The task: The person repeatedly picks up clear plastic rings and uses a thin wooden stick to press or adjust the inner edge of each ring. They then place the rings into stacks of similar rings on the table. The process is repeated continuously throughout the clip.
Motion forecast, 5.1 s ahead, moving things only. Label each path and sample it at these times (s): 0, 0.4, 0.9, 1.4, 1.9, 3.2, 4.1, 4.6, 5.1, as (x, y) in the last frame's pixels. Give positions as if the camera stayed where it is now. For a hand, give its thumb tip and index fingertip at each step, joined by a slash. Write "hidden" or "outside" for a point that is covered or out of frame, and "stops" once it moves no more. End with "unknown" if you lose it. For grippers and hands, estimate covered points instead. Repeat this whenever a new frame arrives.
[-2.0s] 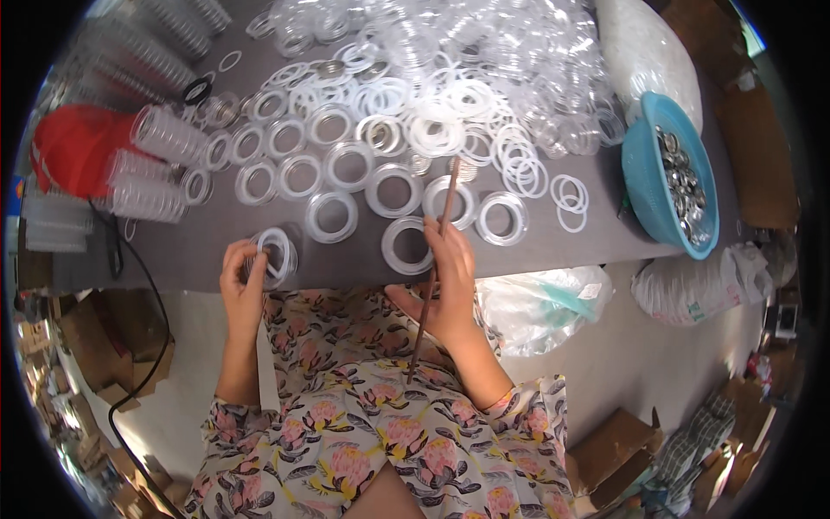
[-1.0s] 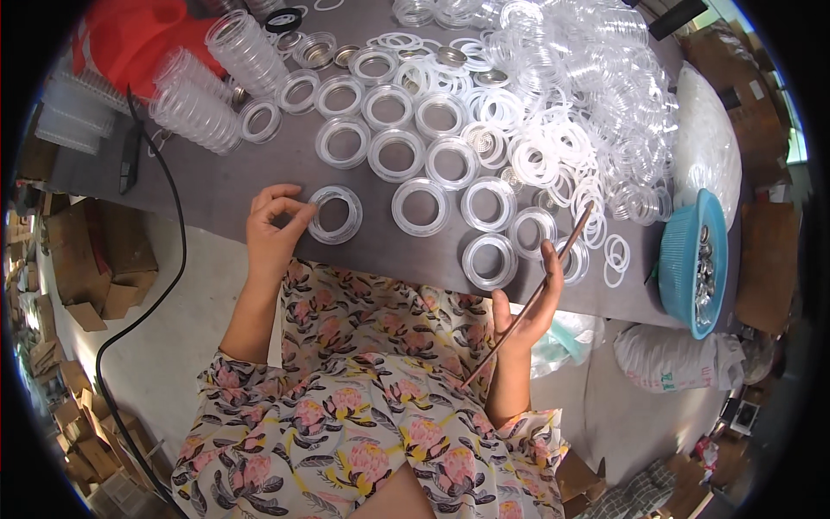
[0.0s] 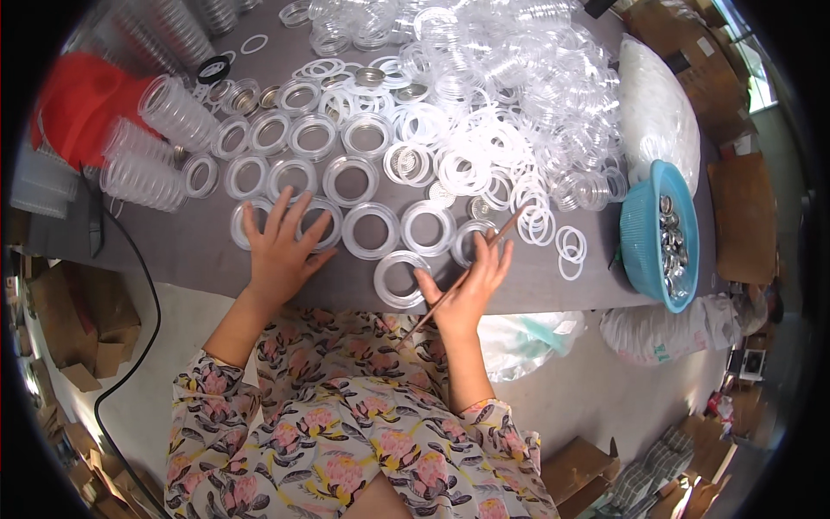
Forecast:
thin wooden stick: (467, 272) (464, 262) (545, 219) (521, 313) (535, 298) (582, 222) (501, 317) (530, 347) (522, 330)
clear plastic ring: (254, 224) (235, 219) stops
clear plastic ring: (316, 224) (301, 216) stops
clear plastic ring: (402, 279) (402, 279) (402, 279) (402, 279) (402, 279) (402, 279) (402, 279) (402, 279) (382, 280)
clear plastic ring: (475, 243) (458, 236) stops
clear plastic ring: hidden hidden hidden (525, 270) (525, 265) (535, 251) stops
clear plastic ring: hidden hidden hidden hidden hidden (589, 192) (501, 281) stops
thin white gasket ring: hidden hidden hidden (534, 226) (540, 251) (539, 253) (539, 253) (539, 253) hidden
thin white gasket ring: hidden hidden hidden hidden hidden (506, 191) (497, 275) (508, 283) hidden
left hand: (326, 248)/(325, 215) (307, 248)/(312, 213) (457, 229)/(484, 216) (516, 232)/(525, 229) (533, 231)/(534, 223) (499, 187)/(499, 182) (469, 292)/(488, 284) (489, 306)/(506, 299) (370, 315)/(374, 303)
right hand: (415, 269)/(478, 236) (414, 257)/(472, 224) (548, 208)/(561, 201) (515, 303)/(522, 293) (502, 278)/(546, 277) (587, 205)/(600, 201) (481, 313)/(494, 316) (517, 336)/(521, 323) (539, 295)/(481, 335)

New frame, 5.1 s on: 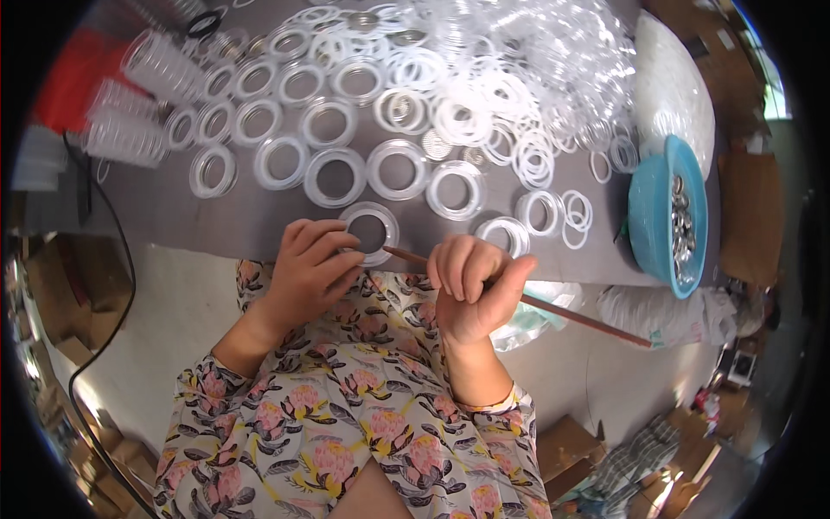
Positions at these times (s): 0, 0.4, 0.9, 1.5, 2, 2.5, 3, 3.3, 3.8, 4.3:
thin wooden stick: (519, 296) (465, 247) (474, 273) (474, 256) (472, 271) (525, 297) (470, 271) (496, 261) (472, 259) (526, 282)
clear plastic ring: (281, 162) (281, 162) (281, 162) (281, 162) (281, 162) (281, 162) (281, 162) (281, 162) (281, 162) (348, 212)
clear plastic ring: (335, 176) (335, 176) (335, 176) (335, 176) (335, 174) (363, 245) (366, 246) (370, 246) (356, 216) hidden
left hand: (353, 272)/(356, 259) (386, 275)/(354, 212) (386, 273)/(354, 209) (376, 274)/(360, 224) (328, 226)/(336, 204) (351, 285)/(359, 270) (385, 281)/(370, 206) (386, 277)/(368, 206) (372, 251)/(339, 173) (340, 259)/(355, 245)
right hand: (539, 257)/(472, 298) (480, 203)/(431, 266) (427, 208)/(420, 283) (458, 203)/(428, 271) (471, 221)/(425, 272) (584, 269)/(499, 304) (474, 224)/(412, 282) (461, 200)/(437, 283) (509, 208)/(433, 267) (586, 248)/(495, 288)

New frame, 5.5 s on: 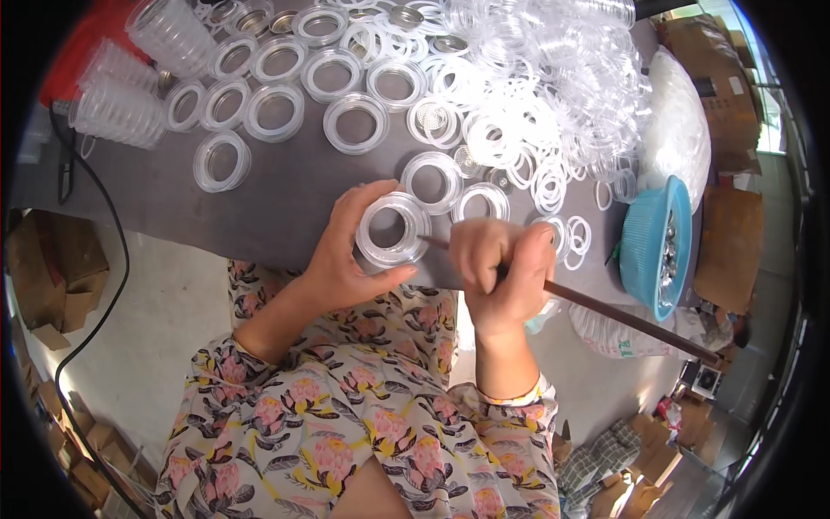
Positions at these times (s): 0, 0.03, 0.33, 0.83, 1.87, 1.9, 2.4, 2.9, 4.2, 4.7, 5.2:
thin wooden stick: (571, 295) (569, 302) (551, 256) (536, 272) (534, 253) (536, 246) (565, 280) (569, 272) (565, 231) (548, 208) (582, 288)
clear plastic ring: (222, 161) (222, 161) (222, 161) (222, 161) (222, 161) (222, 161) (222, 161) (222, 161) (222, 161) (222, 161) (345, 209)
left hand: (408, 271)/(390, 187) (407, 270)/(389, 187) (408, 272)/(393, 187) (413, 272)/(394, 190) (413, 267)/(391, 189) (413, 267)/(391, 189) (414, 269)/(392, 185) (388, 273)/(397, 256) (405, 273)/(375, 189) (380, 268)/(348, 190) (345, 260)/(357, 247)
right hand: (551, 230)/(487, 282) (551, 234)/(490, 291) (504, 181)/(454, 266) (551, 215)/(482, 261) (522, 180)/(466, 254) (526, 178)/(476, 254) (513, 185)/(461, 254) (581, 216)/(518, 280) (468, 154)/(439, 230) (465, 153)/(430, 222) (594, 237)/(520, 276)

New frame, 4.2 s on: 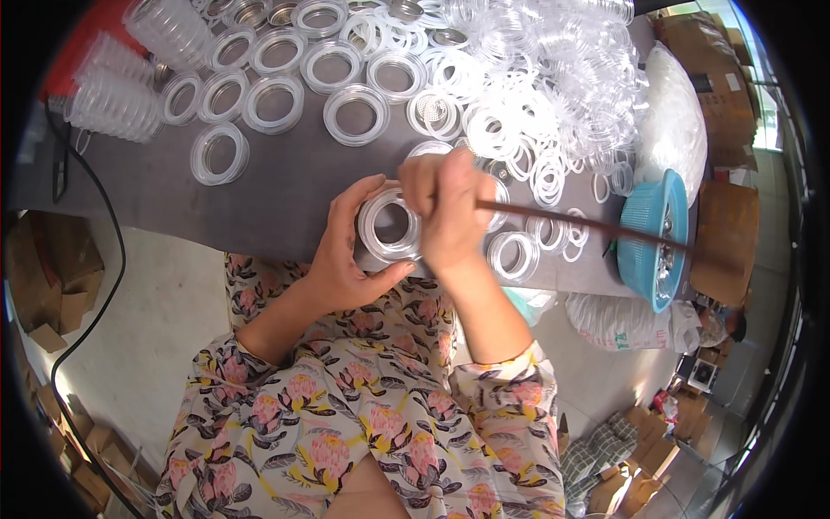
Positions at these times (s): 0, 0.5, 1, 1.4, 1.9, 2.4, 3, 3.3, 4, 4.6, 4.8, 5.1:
thin wooden stick: (564, 218) (547, 195) (582, 274) (583, 292) (585, 207) (575, 258) (595, 293) (595, 308) (605, 204) (600, 266) (604, 285) (618, 294)
clear plastic ring: (219, 153) (219, 153) (344, 200) (403, 236) (400, 235) (397, 234) hidden hidden hidden hidden hidden hidden
clear plastic ring: (357, 114) (357, 114) (357, 114) (357, 114) (357, 114) (357, 114) (406, 212) (405, 235) (402, 244) (404, 237) (404, 237) hidden
clear plastic ring: (272, 103) (272, 103) (272, 103) (272, 103) (272, 103) (272, 103) (272, 103) (272, 103) (272, 103) (272, 103) (273, 103) (398, 208)
left hand: (404, 264)/(372, 180) (379, 259)/(345, 182) (344, 252)/(356, 238) (404, 281)/(401, 218) (413, 277)/(396, 191) (402, 270)/(384, 182) (374, 249)/(391, 244) (406, 281)/(419, 230) (420, 281)/(406, 188) (381, 252)/(354, 149) (291, 138)/(287, 103) (363, 250)/(386, 235)
right hand: (467, 142)/(438, 219) (464, 142)/(429, 211) (593, 223)/(520, 264) (583, 240)/(512, 295) (513, 146)/(469, 221) (505, 172)/(446, 240) (623, 251)/(545, 283) (620, 260)/(537, 305) (515, 161)/(489, 255) (571, 208)/(513, 258) (609, 230)/(533, 282) (637, 242)/(557, 288)

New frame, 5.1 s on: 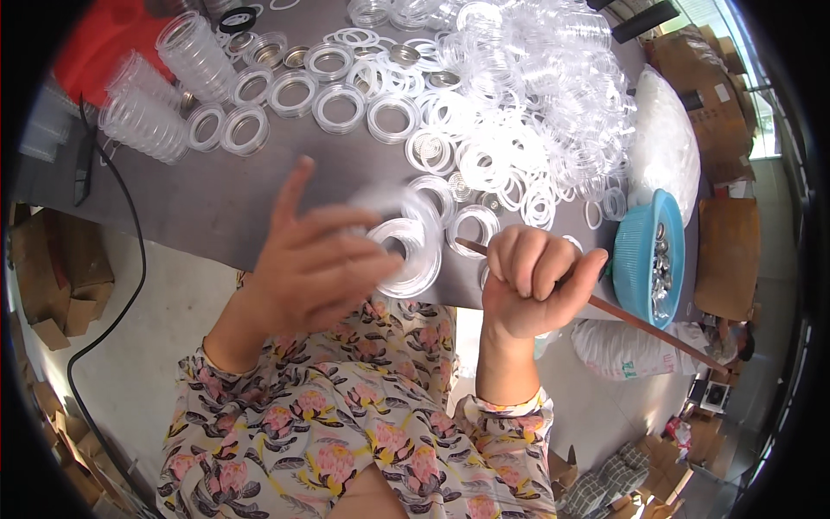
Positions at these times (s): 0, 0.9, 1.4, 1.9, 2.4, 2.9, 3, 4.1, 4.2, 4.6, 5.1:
thin wooden stick: (597, 301) (575, 238) (570, 255) (591, 238) (585, 190) (565, 183) (583, 229) (618, 323) (615, 326) (589, 276) (607, 273)
clear plastic ring: (396, 231) (404, 262) (401, 263) (407, 264) (403, 264) (406, 269) (406, 267) hidden hidden hidden hidden
clear plastic ring: (244, 130) (244, 130) (244, 130) (244, 130) (244, 130) (244, 130) (244, 130) (419, 265) stops
left hand: (365, 270)/(385, 255) (421, 310)/(406, 217) (414, 307)/(393, 273) (422, 311)/(398, 233) (422, 314)/(383, 199) (422, 313)/(392, 207) (424, 314)/(387, 206) (381, 308)/(405, 301) (385, 311)/(411, 298) (428, 319)/(423, 211) (428, 315)/(422, 211)
right hand: (611, 251)/(539, 301) (542, 183)/(490, 276) (520, 209)/(486, 295) (543, 178)/(497, 262) (491, 137)/(464, 239) (450, 159)/(435, 267) (450, 155)/(439, 258) (652, 278)/(571, 322) (649, 282)/(565, 329) (558, 215)/(500, 305) (552, 215)/(512, 310)

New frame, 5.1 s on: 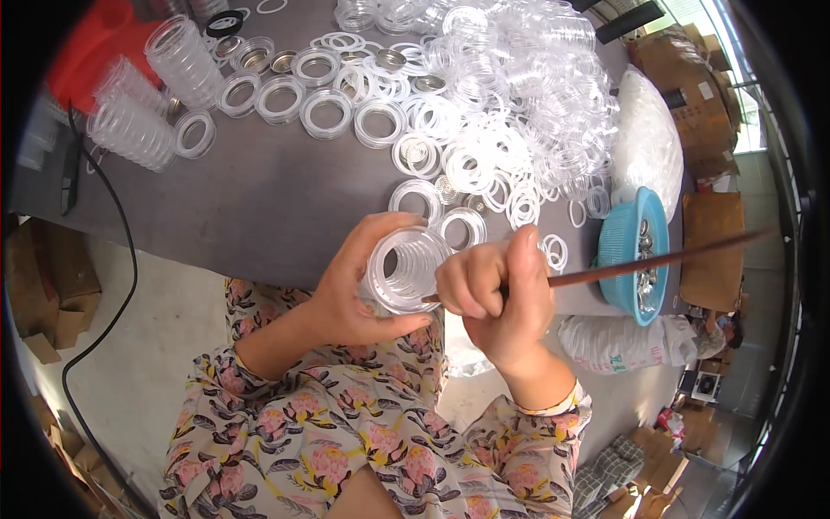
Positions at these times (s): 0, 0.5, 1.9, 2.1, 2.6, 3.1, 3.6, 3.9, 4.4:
thin wooden stick: (597, 274) (551, 184) (565, 213) (600, 264) (558, 193) (587, 260) (599, 247) (588, 273) (622, 295)
clear plastic ring: (195, 134) (195, 134) (195, 134) (195, 134) (195, 134) (195, 134) (195, 134) (192, 129) (417, 252)
left hand: (422, 318)/(415, 216) (419, 315)/(410, 229) (422, 311)/(370, 223) (425, 307)/(378, 219) (423, 309)/(374, 205) (425, 312)/(380, 214) (429, 320)/(401, 223) (232, 163)/(208, 131) (361, 290)/(379, 282)
right hand: (544, 220)/(506, 312) (475, 148)/(455, 259) (487, 146)/(460, 255) (533, 180)/(493, 265) (484, 160)/(458, 269) (527, 189)/(469, 273) (535, 174)/(491, 260) (585, 215)/(520, 284) (645, 244)/(573, 296)

